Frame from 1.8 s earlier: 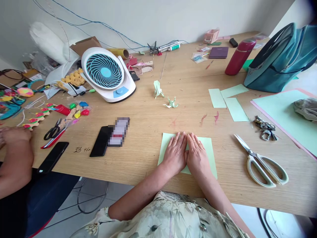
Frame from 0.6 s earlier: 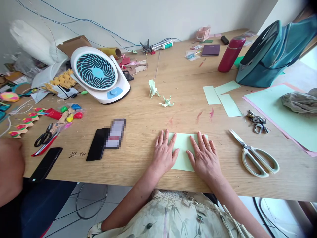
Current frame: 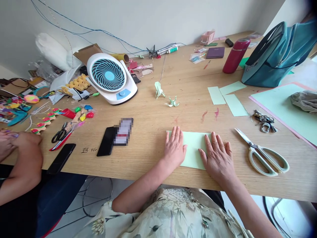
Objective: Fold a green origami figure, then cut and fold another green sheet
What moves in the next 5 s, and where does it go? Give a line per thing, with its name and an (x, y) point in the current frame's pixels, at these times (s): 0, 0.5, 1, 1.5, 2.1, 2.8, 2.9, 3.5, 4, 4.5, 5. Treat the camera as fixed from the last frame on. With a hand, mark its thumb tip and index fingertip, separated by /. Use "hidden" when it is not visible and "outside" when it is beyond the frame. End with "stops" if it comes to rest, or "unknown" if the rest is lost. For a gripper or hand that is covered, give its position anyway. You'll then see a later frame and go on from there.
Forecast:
left hand: (187, 145)/(183, 132) (186, 147)/(184, 134) (176, 148)/(176, 134) (175, 148)/(175, 135) (195, 153)/(194, 137) (191, 153)/(189, 138) (194, 152)/(195, 138) (181, 147)/(182, 135) (174, 138)/(171, 129) (179, 141)/(178, 129) (178, 140)/(177, 128)
right hand: (201, 149)/(206, 137) (203, 148)/(206, 137) (179, 144)/(178, 131) (198, 151)/(194, 137) (223, 155)/(222, 139) (205, 149)/(204, 135) (192, 144)/(192, 130) (184, 141)/(187, 130) (182, 143)/(185, 132) (189, 137)/(195, 127) (194, 134)/(196, 126)

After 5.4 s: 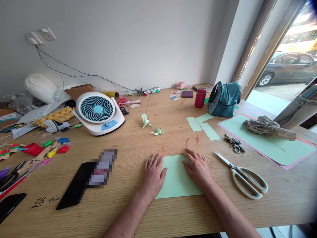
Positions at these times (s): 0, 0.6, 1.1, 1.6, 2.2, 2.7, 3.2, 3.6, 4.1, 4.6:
folded light green paper sheet: (176, 175) (167, 187) (172, 191) (172, 199) (169, 198) (167, 153) (173, 148) (185, 153) (193, 162) (169, 166)
left hand: (165, 167)/(164, 156) (163, 168)/(162, 157) (166, 168)/(164, 161) (160, 163)/(161, 163) (165, 176)/(164, 167) (158, 149)/(156, 149) (160, 148)/(160, 146) (167, 160)/(169, 155) (169, 159)/(172, 155) (173, 164)/(178, 159)
right hand: (185, 160)/(182, 155) (184, 163)/(188, 163) (183, 167)/(189, 169) (184, 164)/(188, 169) (188, 160)/(191, 165) (196, 150)/(206, 141) (193, 151)/(192, 146) (199, 150)/(192, 152) (191, 153)/(190, 161) (194, 153)/(190, 157)

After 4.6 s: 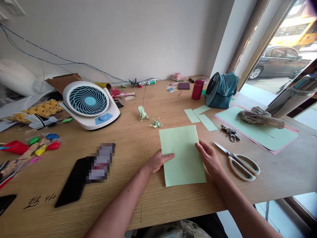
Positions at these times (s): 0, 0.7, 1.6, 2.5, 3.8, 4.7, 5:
folded light green paper sheet: (182, 155) (172, 144) (166, 141) (168, 142) stops
large white-handled scissors: (235, 160) (243, 162) (211, 185) (209, 182) (210, 192) (207, 194) (207, 195)
left hand: (176, 155)/(179, 150) (163, 143)/(165, 140) (156, 140)/(159, 137) (158, 141)/(160, 138) (159, 142)/(161, 137) (161, 144)/(163, 140) (160, 143)/(163, 140)
right hand: (196, 143)/(192, 147) (240, 164)/(245, 163) (218, 182)/(203, 195) (214, 177)/(199, 191) (215, 191)/(200, 203) (212, 192)/(197, 205) (211, 192)/(197, 208)

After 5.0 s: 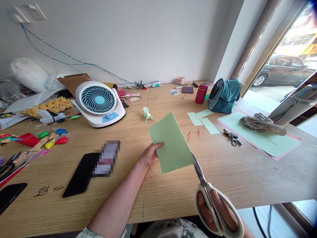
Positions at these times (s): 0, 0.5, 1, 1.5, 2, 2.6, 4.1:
large white-handled scissors: (209, 192) (206, 188) (203, 184) (202, 183) (203, 182) (203, 180) (200, 178)
right hand: (212, 190)/(198, 204) (209, 186)/(195, 200) (206, 184)/(194, 195) (204, 181)/(192, 193) (203, 179)/(193, 192) (203, 176)/(192, 189) (203, 175)/(188, 187)

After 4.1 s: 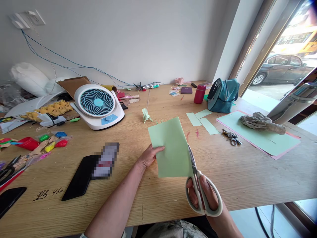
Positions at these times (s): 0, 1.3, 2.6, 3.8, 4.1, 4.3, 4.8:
large white-handled scissors: (199, 179) (193, 179) (194, 179) (191, 175) (191, 175) (190, 172) (191, 171)
right hand: (201, 175)/(187, 188) (196, 177)/(183, 188) (196, 176)/(185, 190) (194, 174)/(187, 197) (196, 173)/(186, 196) (195, 170)/(184, 191) (194, 170)/(186, 192)

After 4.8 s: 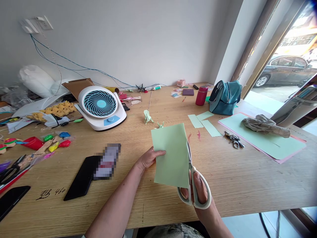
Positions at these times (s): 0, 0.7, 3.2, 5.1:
folded light green paper sheet: (171, 155) (171, 159) (172, 162) (172, 165)
large white-handled scissors: (193, 174) (191, 176) (191, 169) (192, 167)
left hand: (166, 152)/(169, 147) (164, 146)/(167, 146) (167, 149)/(170, 148) (168, 150)/(170, 149)
right hand: (195, 173)/(188, 195) (193, 174)/(184, 194) (193, 167)/(184, 184) (194, 165)/(185, 183)

